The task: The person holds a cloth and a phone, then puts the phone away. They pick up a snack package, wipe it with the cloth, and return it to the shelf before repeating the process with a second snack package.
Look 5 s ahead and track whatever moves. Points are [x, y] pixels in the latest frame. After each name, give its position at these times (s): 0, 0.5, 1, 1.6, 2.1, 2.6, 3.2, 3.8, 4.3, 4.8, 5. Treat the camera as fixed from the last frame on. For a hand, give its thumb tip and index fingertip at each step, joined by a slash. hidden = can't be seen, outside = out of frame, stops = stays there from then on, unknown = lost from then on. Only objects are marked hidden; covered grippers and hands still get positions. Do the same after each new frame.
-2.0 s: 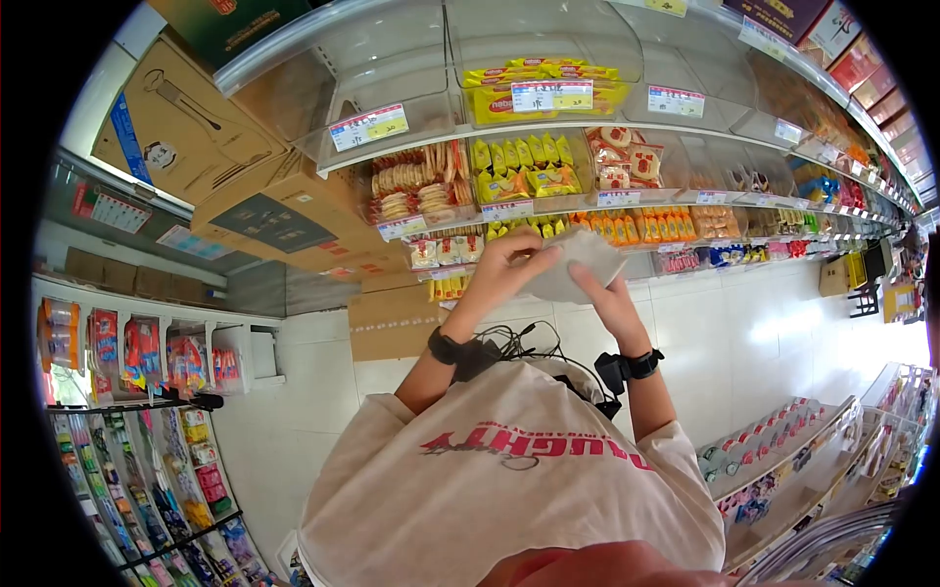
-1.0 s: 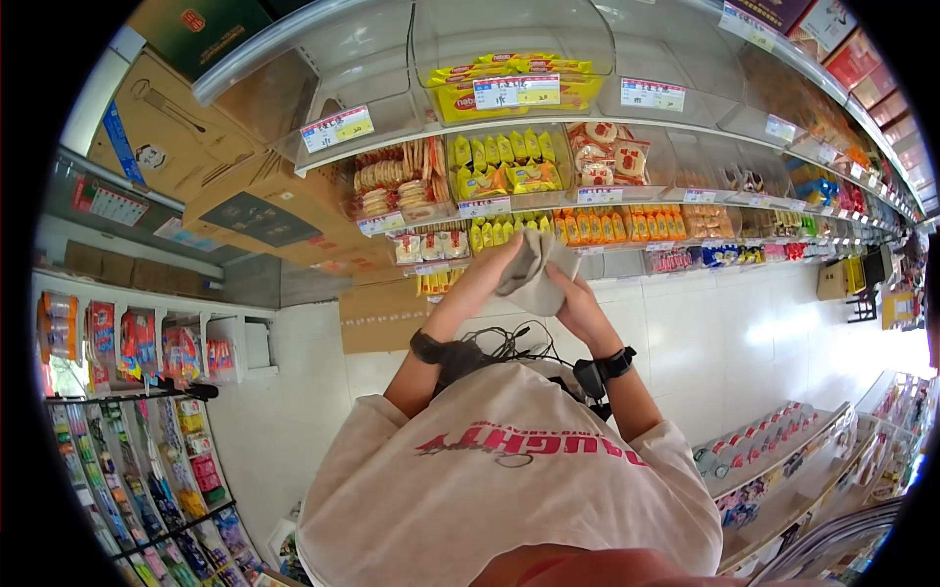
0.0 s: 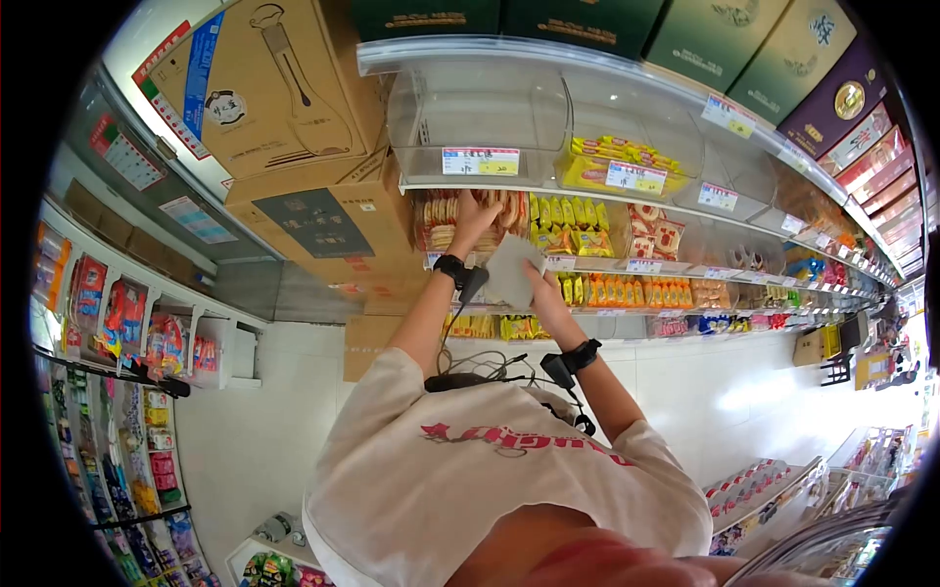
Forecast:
grey cleaning cloth: [513, 270] [518, 257] [497, 241] [594, 272] [653, 314] [691, 320] [676, 317] [600, 293] [561, 326] [527, 334] [554, 296]
round rice cracker packet with red print: [492, 205] [484, 205] [483, 237] [584, 264] [633, 294] [668, 305] [656, 318] [593, 328] [522, 313] [475, 307] [466, 301]
left hand: [499, 206]/[476, 179] [478, 201]/[476, 189] [466, 219]/[499, 220] [584, 234]/[595, 241] [638, 266]/[627, 282] [658, 288]/[642, 282] [659, 282]/[674, 291] [599, 313]/[602, 314] [520, 295]/[530, 297] [463, 283]/[478, 280] [459, 283]/[475, 275]
right hand: [528, 262]/[517, 260] [537, 251]/[529, 246] [485, 269]/[483, 234] [578, 292]/[594, 255] [642, 311]/[638, 297] [674, 327]/[683, 307] [670, 339]/[683, 301] [608, 305]/[603, 279] [557, 303]/[556, 297] [539, 305]/[525, 301] [575, 286]/[565, 280]

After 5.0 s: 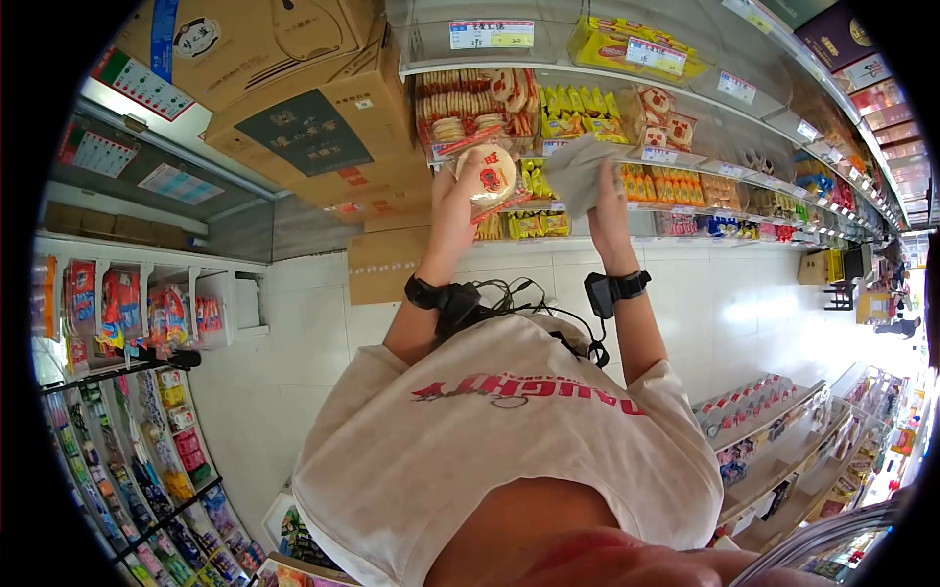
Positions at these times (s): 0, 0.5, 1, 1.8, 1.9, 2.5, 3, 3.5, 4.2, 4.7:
grey cleaning cloth: [579, 173] [519, 186] [599, 175] [572, 177] [569, 171] [557, 170] [566, 178] [665, 236] [734, 290] [734, 285]
round rice cracker packet with red print: [489, 175] [499, 158] [564, 162] [552, 166] [552, 167] [535, 159] [587, 188] [634, 217] [728, 254] [733, 256]
left hand: [481, 154]/[496, 148] [475, 135]/[511, 131] [553, 141]/[536, 121] [538, 135]/[570, 148] [551, 139]/[573, 158] [523, 161]/[530, 150] [548, 162]/[576, 167] [652, 202]/[643, 208] [738, 265]/[726, 238] [743, 247]/[736, 248]
right hand: [601, 162]/[588, 158] [506, 227]/[497, 192] [575, 192]/[573, 169] [568, 189]/[565, 148] [572, 179]/[570, 141] [541, 185]/[546, 156] [559, 201]/[567, 160] [661, 236]/[653, 219] [742, 283]/[734, 268] [744, 275]/[731, 265]

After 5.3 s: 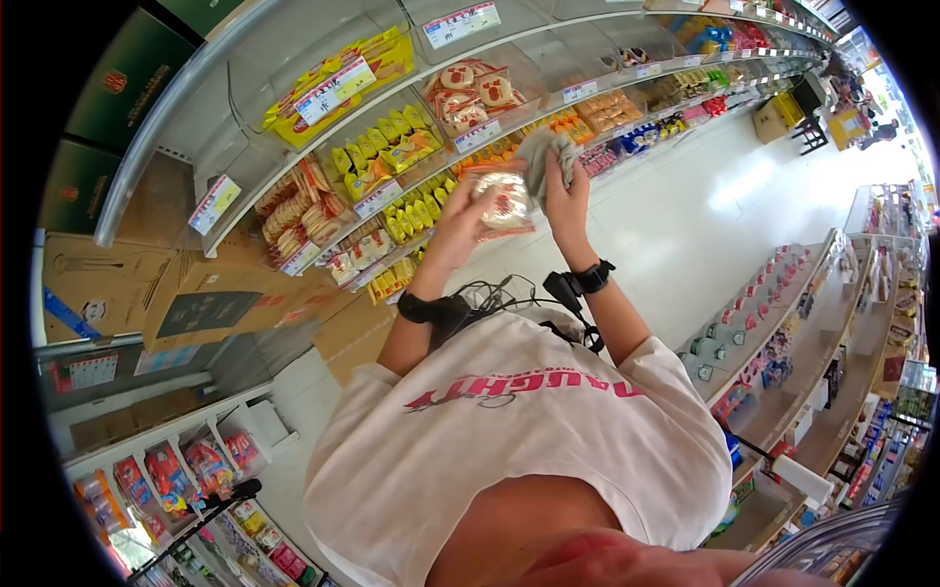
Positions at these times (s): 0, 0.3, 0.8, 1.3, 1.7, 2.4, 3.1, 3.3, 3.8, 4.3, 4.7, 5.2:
grey cleaning cloth: [546, 158] [451, 169] [503, 142] [514, 110] [539, 92] [548, 94] [487, 104] [469, 105] [384, 199] [335, 171] [311, 183] [309, 224]
round rice cracker packet with red print: [502, 200] [448, 180] [485, 161] [476, 125] [484, 121] [516, 135] [459, 111] [483, 111] stops
left hand: [495, 189]/[506, 175] [419, 147]/[461, 143] [465, 120]/[477, 124] [482, 88]/[492, 94] [502, 91]/[493, 90] [541, 114]/[526, 105] [474, 96]/[465, 101] [397, 112]/[411, 123] [299, 225]/[316, 223] [309, 214]/[308, 200] [306, 206]/[303, 186] [289, 208]/[299, 211]
right hand: [544, 159]/[540, 149] [454, 195]/[451, 162] [518, 126]/[502, 125] [505, 142]/[513, 82] [545, 90]/[535, 88] [542, 95]/[536, 93] [482, 115]/[476, 104] [480, 104]/[476, 100] [379, 186]/[379, 183] [330, 169]/[339, 165] [306, 192]/[318, 182] [309, 230]/[306, 216]

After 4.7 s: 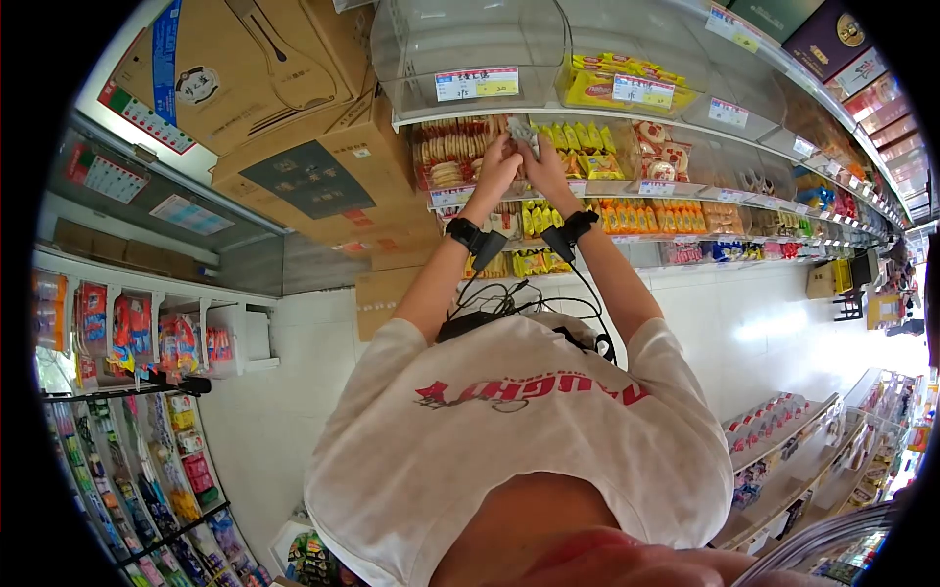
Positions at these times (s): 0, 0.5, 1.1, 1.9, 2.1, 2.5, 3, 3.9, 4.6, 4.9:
grey cleaning cloth: [524, 136] [517, 170] [534, 156] [488, 160] [449, 200] [508, 157] [605, 199] [672, 220] [668, 246] [688, 238]
round rice cracker packet with red print: [499, 135] [508, 144] [501, 162] [480, 190] [444, 189] [495, 200] [564, 200] [645, 240] [645, 209] [658, 211]
left hand: [519, 153]/[518, 134] [501, 144]/[502, 153] [497, 154]/[499, 157] [459, 178]/[483, 163] [414, 165]/[452, 151] [501, 191]/[501, 173] [571, 178]/[566, 173] [667, 189]/[668, 197] [650, 188]/[653, 188] [668, 207]/[670, 197]
right hand: [520, 142]/[527, 141] [517, 176]/[515, 162] [528, 156]/[519, 157] [476, 181]/[476, 179] [446, 215]/[456, 167] [505, 174]/[499, 164] [603, 198]/[589, 190] [671, 224]/[669, 190] [655, 265]/[665, 238] [689, 236]/[695, 221]

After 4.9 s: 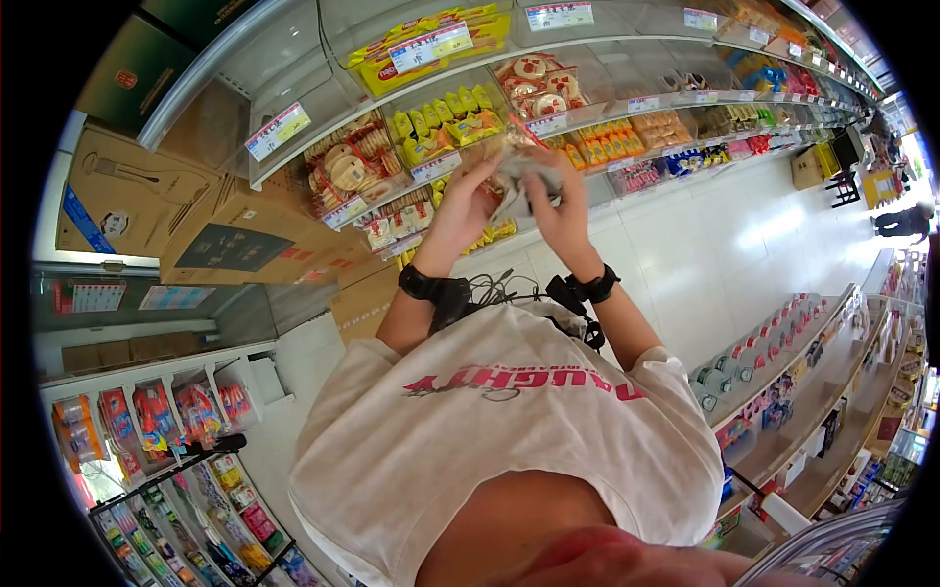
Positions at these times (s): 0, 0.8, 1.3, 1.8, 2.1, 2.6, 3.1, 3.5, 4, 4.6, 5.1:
grey cleaning cloth: [526, 179] [520, 195] [556, 165] [564, 161] [548, 181] [520, 185] [526, 162] [499, 196] [428, 188] [379, 213] [438, 203]
round rice cracker packet with red print: [502, 158] [498, 189] [492, 156] [528, 170] [536, 158] [508, 165] [458, 175] [450, 192] [404, 218] [394, 234] [440, 233]
left hand: [491, 154]/[501, 140] [505, 195]/[509, 195] [483, 162]/[486, 153] [524, 186]/[524, 175] [522, 181]/[522, 173] [486, 146]/[513, 148] [428, 161]/[454, 162] [435, 182]/[447, 176] [394, 213]/[403, 205] [399, 232]/[400, 234] [445, 228]/[445, 228]
right hand: [527, 176]/[527, 157] [506, 181]/[505, 163] [568, 153]/[558, 145] [565, 156]/[558, 146] [559, 164]/[549, 155] [530, 211]/[513, 172] [545, 156]/[533, 145] [482, 178]/[482, 190] [418, 188]/[423, 184] [384, 230]/[392, 215] [446, 224]/[456, 219]

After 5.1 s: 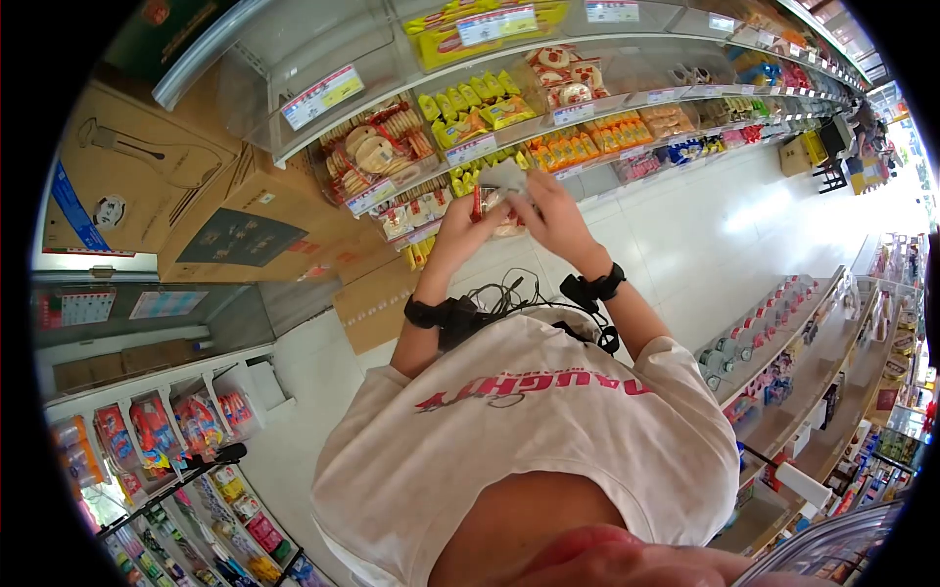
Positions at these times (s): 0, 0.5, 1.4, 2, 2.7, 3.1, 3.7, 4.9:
grey cleaning cloth: [504, 179] [639, 206] [644, 199] [602, 169] [557, 169] [575, 164] [638, 120] [555, 74]
round rice cracker packet with red print: [499, 211] [623, 170] [615, 178] [582, 167] [501, 159] [524, 133] [619, 126] [572, 75]
left hand: [506, 206]/[503, 207] [626, 183]/[611, 174] [613, 150]/[606, 161] [599, 167]/[586, 166] [491, 143]/[505, 143] [529, 132]/[532, 128] [624, 125]/[617, 117] [564, 77]/[557, 86]
right hand: [513, 200]/[522, 196] [645, 181]/[631, 182] [644, 184]/[633, 177] [597, 178]/[589, 168] [548, 167]/[543, 169] [569, 153]/[564, 152] [631, 104]/[622, 105] [559, 88]/[554, 71]

